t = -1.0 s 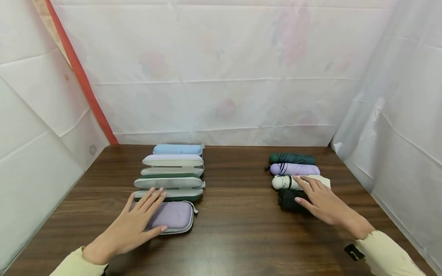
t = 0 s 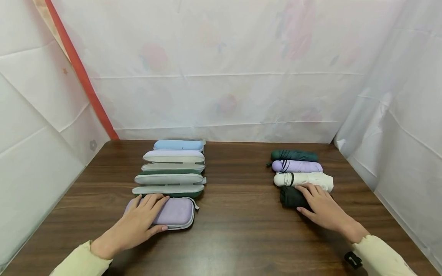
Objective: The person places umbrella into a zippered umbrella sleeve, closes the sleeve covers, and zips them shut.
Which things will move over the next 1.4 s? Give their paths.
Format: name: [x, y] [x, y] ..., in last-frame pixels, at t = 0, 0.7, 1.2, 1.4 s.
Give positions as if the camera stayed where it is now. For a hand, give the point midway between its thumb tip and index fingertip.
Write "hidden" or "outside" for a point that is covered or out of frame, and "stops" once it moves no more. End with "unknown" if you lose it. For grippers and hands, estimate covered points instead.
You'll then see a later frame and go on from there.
purple rectangular zippered case: [161, 213] [165, 215] [181, 215] hidden
left hand: [162, 213] [166, 213] [185, 204] unknown

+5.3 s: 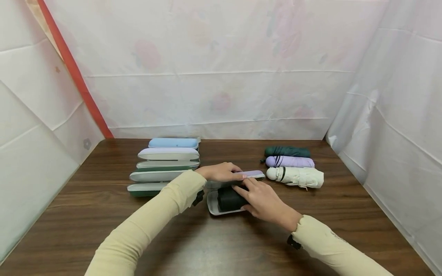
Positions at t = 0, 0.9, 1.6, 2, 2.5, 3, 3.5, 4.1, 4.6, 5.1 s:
left hand: [240, 177] [243, 178] [241, 179] [241, 179] [239, 189] [226, 193] [209, 187] [201, 188] [199, 189] [200, 193]
right hand: [231, 198] [223, 199] [226, 197] [253, 179] [249, 185] [235, 197] stops

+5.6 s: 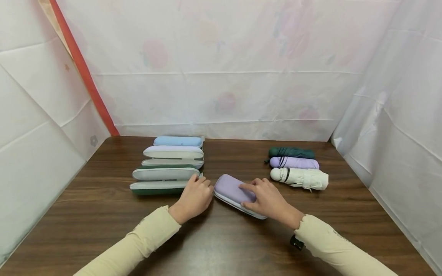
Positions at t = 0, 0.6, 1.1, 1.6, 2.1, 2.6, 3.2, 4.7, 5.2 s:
purple rectangular zippered case: [242, 196] [242, 199] [242, 200] [235, 202] [232, 201] [233, 201] [235, 199] [238, 196] [238, 196]
left hand: [204, 194] [212, 195] [211, 194] [212, 197] [206, 200] [203, 199] [200, 198] [205, 214] [212, 217]

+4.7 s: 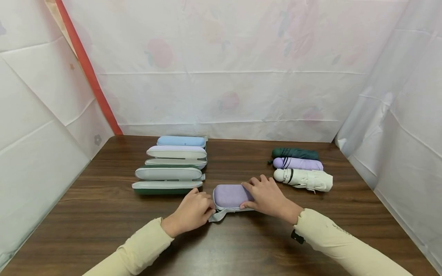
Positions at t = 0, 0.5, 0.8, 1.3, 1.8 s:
left hand: [208, 214] [215, 217] [213, 209] [217, 198] [218, 196]
right hand: [235, 197] [235, 197] [239, 196] [257, 196] [258, 193]

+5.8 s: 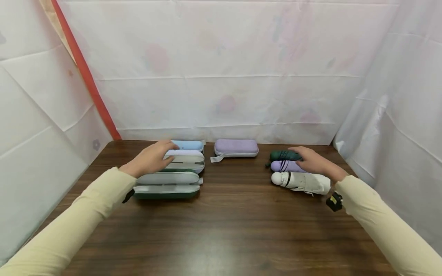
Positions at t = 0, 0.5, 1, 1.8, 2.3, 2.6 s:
dark green zippered case with gray lining: [166, 184] [166, 184] [165, 185] [166, 187] [169, 189] [177, 188]

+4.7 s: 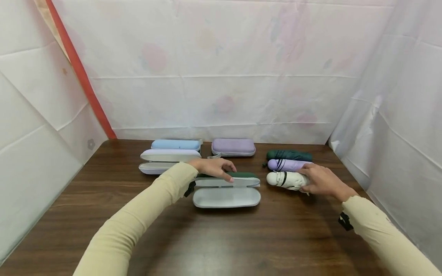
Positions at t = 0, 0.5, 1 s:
white folded umbrella: hidden [295, 182] [280, 191]

